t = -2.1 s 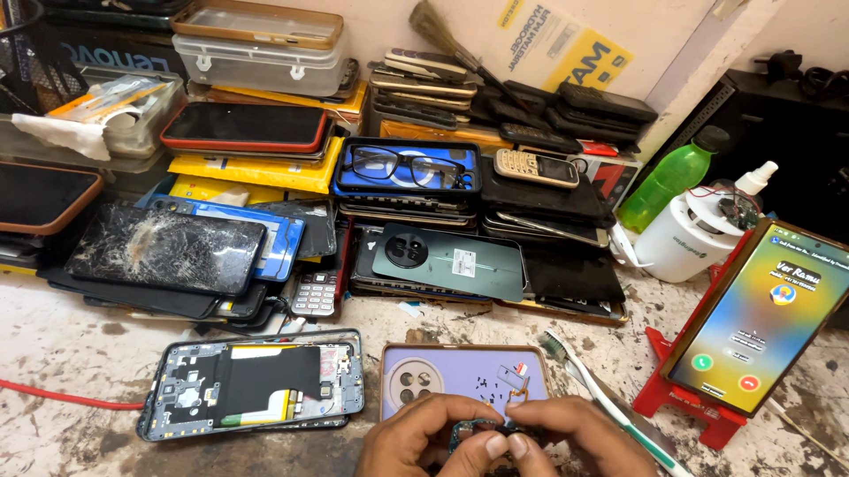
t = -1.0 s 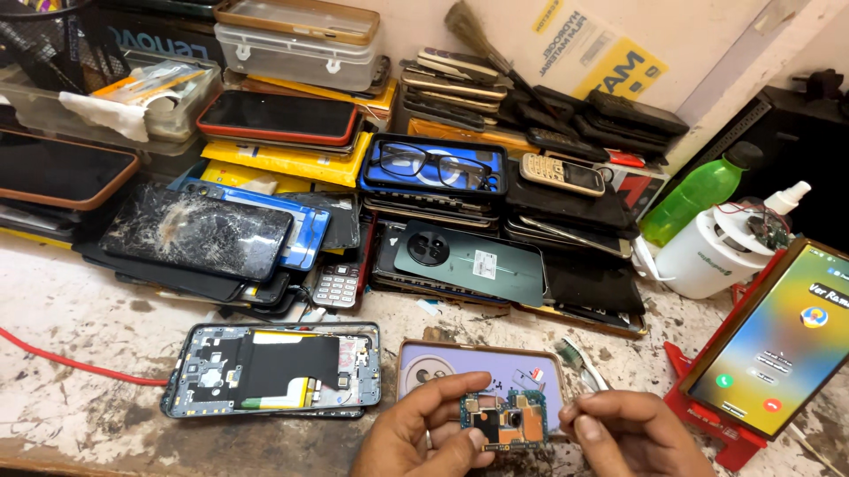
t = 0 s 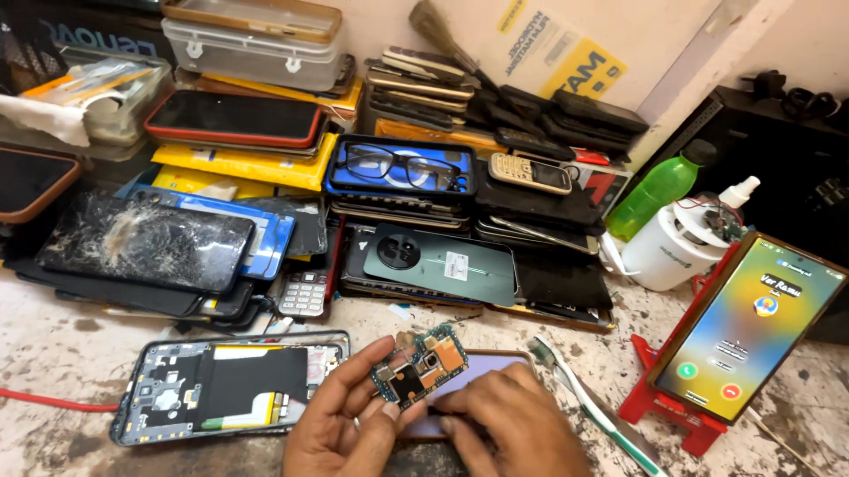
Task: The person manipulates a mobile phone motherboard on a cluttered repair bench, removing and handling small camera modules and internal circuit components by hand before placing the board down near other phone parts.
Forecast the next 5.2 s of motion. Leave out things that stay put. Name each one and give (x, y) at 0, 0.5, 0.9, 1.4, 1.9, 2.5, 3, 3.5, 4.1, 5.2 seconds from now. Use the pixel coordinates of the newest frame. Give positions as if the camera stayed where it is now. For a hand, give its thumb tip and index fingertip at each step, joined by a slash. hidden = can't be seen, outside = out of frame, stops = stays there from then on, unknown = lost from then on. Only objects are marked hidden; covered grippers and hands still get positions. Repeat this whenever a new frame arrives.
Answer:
phone motherboard: (419, 366) (424, 368) (423, 369) (422, 367) (423, 370) (451, 401) (440, 406) (442, 409) (459, 406) (485, 447)
small black camera module: (481, 409) (430, 406) stops
small camera module with gold flex connector: hidden (482, 412) (483, 409) (485, 406) (488, 403) (458, 414) (435, 408) (426, 399) (428, 397) (461, 449)
left hand: (387, 403)/(384, 339) (388, 405)/(388, 338) (391, 408)/(390, 339) (391, 406)/(391, 340) (395, 418)/(392, 344) (422, 430)/(434, 366) (421, 427)/(437, 370) (420, 417)/(440, 375) (422, 413)/(441, 368) (448, 457)/(463, 421)
right hand: (456, 426)/(452, 405) (505, 416)/(509, 407) (489, 423)/(498, 414) (499, 423)/(503, 409) (505, 416)/(502, 396) (489, 425)/(476, 405) (463, 423)/(451, 404) (462, 423)/(450, 406) (474, 412)/(474, 365) (516, 459)/(506, 434)

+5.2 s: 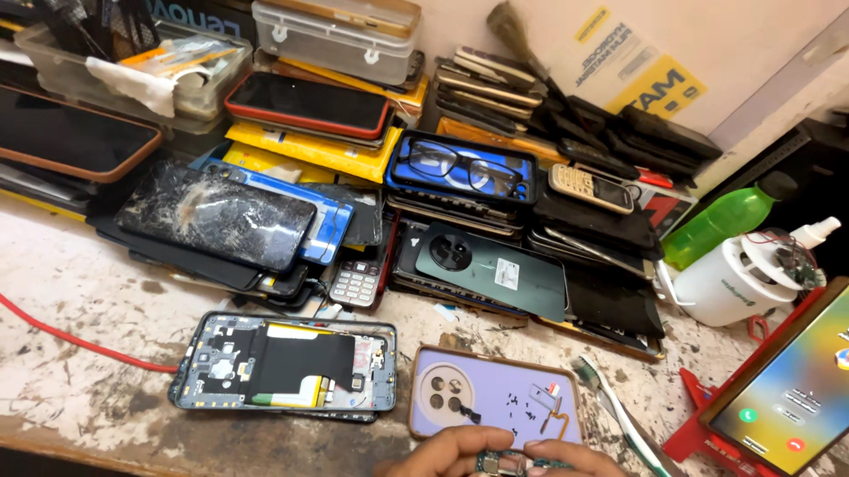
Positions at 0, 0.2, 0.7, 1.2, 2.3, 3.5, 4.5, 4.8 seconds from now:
phone motherboard: (515, 465) (512, 462) (522, 467) (520, 468) (522, 468) (525, 468) (491, 446) (486, 443)
small camera module with gold flex connector: (490, 464) (483, 458) (494, 460) (491, 462) (493, 456) (496, 452) (458, 425) (452, 425)
left hand: (482, 470)/(499, 436) (482, 468)/(495, 428) outside/(505, 432) (481, 472)/(503, 430) (482, 466)/(504, 428) (483, 466)/(510, 425) (456, 437)/(466, 403) (450, 435)/(459, 400)
right hand: outside/(533, 454) outside/(531, 458) outside/(530, 472) outside (519, 476)/(529, 468) (524, 472)/(533, 465) (720, 476)/(779, 459) (743, 475)/(812, 460)

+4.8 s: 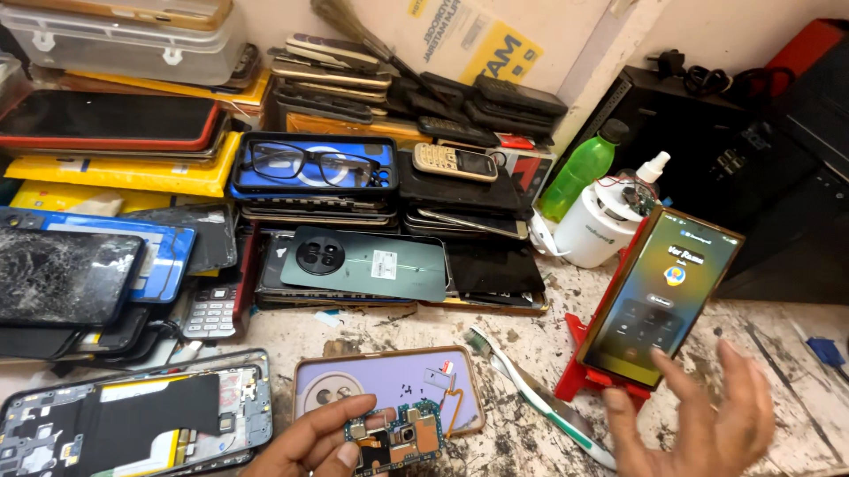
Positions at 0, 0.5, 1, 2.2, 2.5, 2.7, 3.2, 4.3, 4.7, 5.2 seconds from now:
phone motherboard: (394, 439) (392, 430) (386, 426) (412, 445) (411, 446) (408, 449) (406, 450) (416, 452) (405, 460) (387, 431)
small camera module with gold flex connector: (357, 431) (356, 429) hidden (375, 430) (375, 432) (372, 433) (370, 434) hidden hidden hidden
left hand: (354, 443)/(363, 403) (348, 445)/(362, 403) (346, 440)/(368, 402) (369, 443)/(382, 403) (380, 451)/(384, 411) (398, 445)/(382, 409) (396, 451)/(384, 405) (410, 461)/(393, 433) (405, 468)/(391, 448) (382, 446)/(364, 410)
right hand: (613, 398)/(661, 368) (611, 426)/(645, 404) (435, 438)/(437, 425) (446, 452)/(446, 399) (447, 453)/(444, 401) (447, 448)/(442, 407) (442, 450)/(441, 423) (437, 454)/(439, 408) (416, 448)/(412, 425) (496, 418)/(501, 389)

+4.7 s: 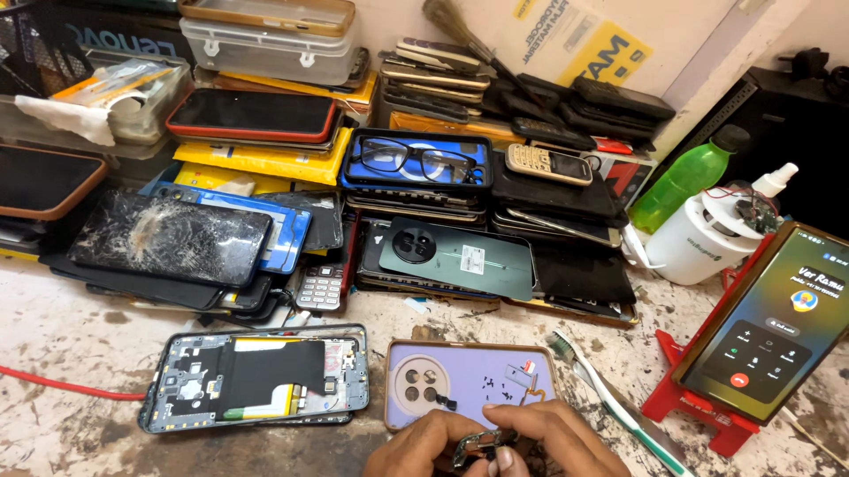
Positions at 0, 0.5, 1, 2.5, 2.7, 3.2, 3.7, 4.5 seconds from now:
phone motherboard: (488, 447) (472, 416) (431, 389) (425, 395) (433, 396) (444, 400) (435, 416) (479, 415)
small camera module with gold flex connector: hidden hidden (568, 417) (514, 400) (521, 411) hidden hidden (512, 417)
left hand: (490, 453)/(475, 434) (468, 429)/(451, 394) (423, 399)/(403, 369) (427, 411)/(418, 370) (430, 411)/(415, 357) (444, 403)/(415, 361) (435, 402)/(420, 364) (468, 449)/(460, 375)
right hand: (499, 438)/(495, 416) (582, 423)/(590, 395) (577, 424)/(581, 417) (526, 410)/(527, 388) (535, 426)/(534, 405) (487, 458)/(490, 447) (496, 442)/(493, 427) (537, 414)/(519, 410)

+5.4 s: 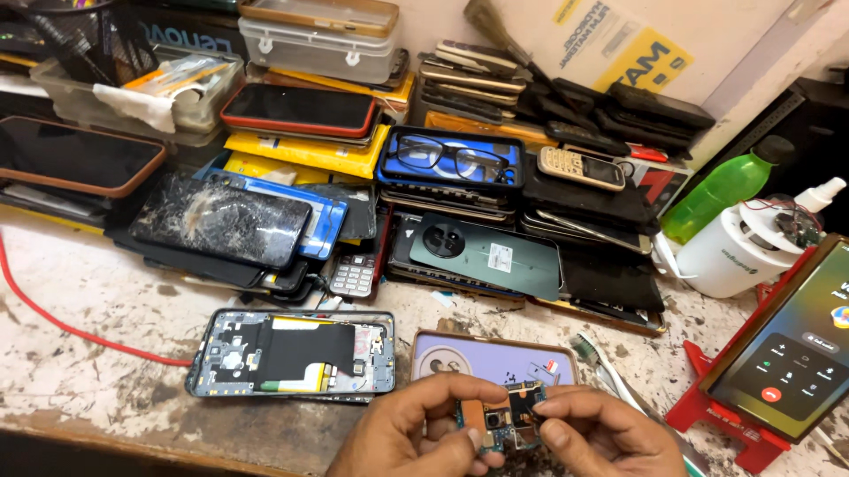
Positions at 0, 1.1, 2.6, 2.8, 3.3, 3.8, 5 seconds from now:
small camera module with gold flex connector: (536, 416) (527, 441) (547, 423) (545, 423) (545, 423) (549, 424) (548, 438)
left hand: (473, 433)/(498, 404) (495, 446)/(499, 403) (488, 422)/(501, 386) (490, 419)/(503, 384) (498, 410)/(503, 379) (491, 420)/(480, 361) (492, 430)/(485, 377)
right hand: (552, 427)/(548, 409) (515, 465)/(505, 452) (523, 433)/(553, 397) (518, 431)/(555, 387) (517, 424)/(544, 373) (519, 424)/(553, 375) (522, 429)/(563, 386)

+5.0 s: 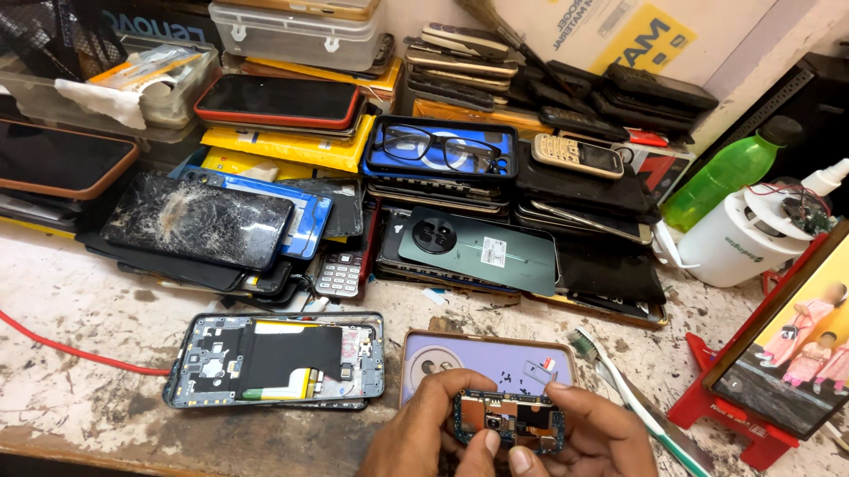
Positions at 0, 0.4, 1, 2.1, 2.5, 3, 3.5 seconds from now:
phone motherboard: (508, 421) (509, 409) (521, 404) (528, 407) (521, 403) (547, 394) (624, 374)
small camera module with gold flex connector: (547, 443) (548, 428) (560, 424) hidden hidden hidden hidden
left hand: (487, 436)/(480, 379) (485, 423)/(477, 368) (490, 410)/(488, 369) (482, 418)/(497, 398) (462, 398)/(468, 360) (491, 423)/(483, 386) (301, 419)/(291, 323)
right hand: (519, 433)/(561, 386) (520, 432)/(551, 369) (535, 429)/(557, 359) (569, 434)/(574, 418) (559, 432)/(567, 390) (573, 396)/(572, 370) (643, 402)/(647, 387)

